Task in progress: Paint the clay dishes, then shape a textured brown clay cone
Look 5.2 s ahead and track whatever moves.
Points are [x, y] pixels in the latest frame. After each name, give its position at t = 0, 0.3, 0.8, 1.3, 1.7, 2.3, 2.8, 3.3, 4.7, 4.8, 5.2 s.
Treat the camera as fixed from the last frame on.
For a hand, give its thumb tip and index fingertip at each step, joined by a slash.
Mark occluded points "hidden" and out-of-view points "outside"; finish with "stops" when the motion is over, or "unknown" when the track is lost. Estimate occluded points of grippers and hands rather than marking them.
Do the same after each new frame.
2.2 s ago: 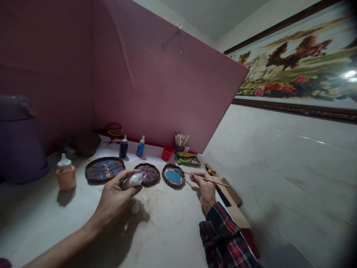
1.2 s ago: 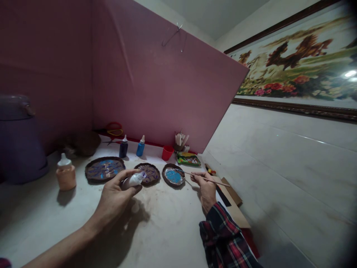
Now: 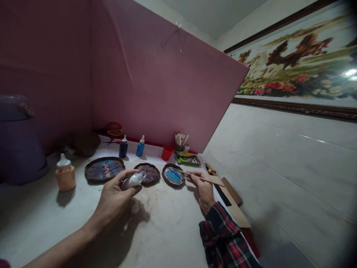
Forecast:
long wooden paintbrush: [199, 177] [197, 177] [198, 177] [196, 178] [196, 178] [203, 177] [204, 178] [203, 178] [206, 178] [206, 178] [210, 179]
right hand: [191, 174]/[191, 173] [190, 174]/[189, 174] [191, 174]/[190, 173] [188, 176]/[187, 175] [189, 175]/[188, 174] [194, 174]/[193, 173] [195, 174]/[195, 174] [194, 174]/[194, 174] [197, 174]/[197, 174] [196, 174]/[197, 174] [200, 174]/[201, 174]

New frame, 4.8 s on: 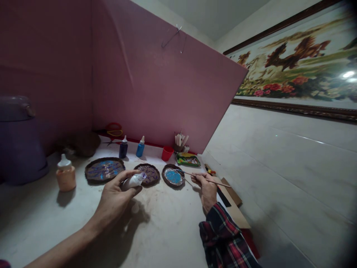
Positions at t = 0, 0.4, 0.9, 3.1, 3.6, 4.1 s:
long wooden paintbrush: [206, 179] [209, 179] [207, 179] [203, 180] [199, 181] [199, 174]
right hand: [196, 175]/[196, 174] [200, 175]/[200, 175] [199, 175]/[199, 175] [211, 170]/[209, 179] [207, 171]/[205, 179] [202, 173]/[201, 173]

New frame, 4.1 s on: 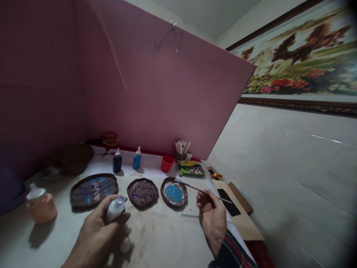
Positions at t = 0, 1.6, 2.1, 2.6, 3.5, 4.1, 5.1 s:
white paint bottle: hidden [122, 214] [124, 217] [125, 216] [126, 213] [130, 217] [131, 216]
long wooden paintbrush: [204, 192] [188, 194] [184, 192] [197, 185] [201, 198] [201, 205] [203, 204]
right hand: [208, 191]/[206, 192] [182, 188]/[181, 196] [178, 187]/[179, 194] [193, 177]/[197, 183] [195, 189]/[192, 200] [183, 201]/[180, 206] [182, 197]/[182, 206]

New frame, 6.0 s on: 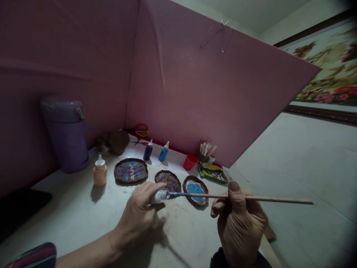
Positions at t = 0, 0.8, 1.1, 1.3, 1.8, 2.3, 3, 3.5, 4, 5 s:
white paint bottle: [160, 196] [164, 201] [161, 196] [160, 194] [156, 192] [155, 194] [154, 193] [146, 184] [144, 184] [142, 182]
long wooden paintbrush: [241, 197] [244, 210] [256, 211] [257, 208] [249, 205] [255, 217] [257, 222] [262, 212] [240, 165] [210, 159]
left hand: [160, 201]/[167, 187] [158, 200]/[170, 189] [154, 197]/[165, 184] [157, 198]/[165, 184] [159, 197]/[164, 182] [164, 200]/[164, 192] [164, 196]/[163, 190] [158, 184]/[153, 181] [157, 183]/[153, 181] [154, 184]/[150, 180]
right hand: [230, 184]/[229, 198] [214, 196]/[216, 211] [227, 194]/[227, 208] [232, 192]/[234, 207] [232, 193]/[233, 197] [242, 203]/[240, 208] [251, 209]/[244, 213] [237, 194]/[235, 200] [229, 159]/[227, 162] [155, 234]/[148, 224]

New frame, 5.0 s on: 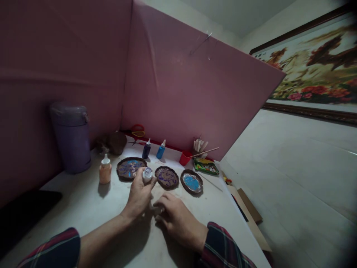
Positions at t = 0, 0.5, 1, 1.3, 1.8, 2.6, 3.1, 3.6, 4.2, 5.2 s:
white paint bottle: [147, 176] [158, 184] [161, 187] [163, 189] [163, 189] [172, 155] hidden hidden hidden hidden
white nozzle cap: [159, 211] [161, 180] [163, 190] [169, 190] [166, 189] [175, 149] hidden hidden hidden hidden
orange paint bottle: [105, 172] [105, 172] [105, 172] [105, 172] [105, 172] [105, 172] [105, 172] [118, 150] [144, 158] [154, 167]
left hand: [157, 176]/[153, 174] [161, 189]/[166, 182] unknown
right hand: [161, 218]/[155, 210] [167, 182]/[164, 178] [171, 189]/[163, 189] [166, 189]/[170, 188] [166, 191]/[165, 182] [174, 146]/[177, 149] [138, 151]/[142, 149] [113, 143]/[121, 144] [141, 151]/[146, 151] [154, 164]/[158, 159]

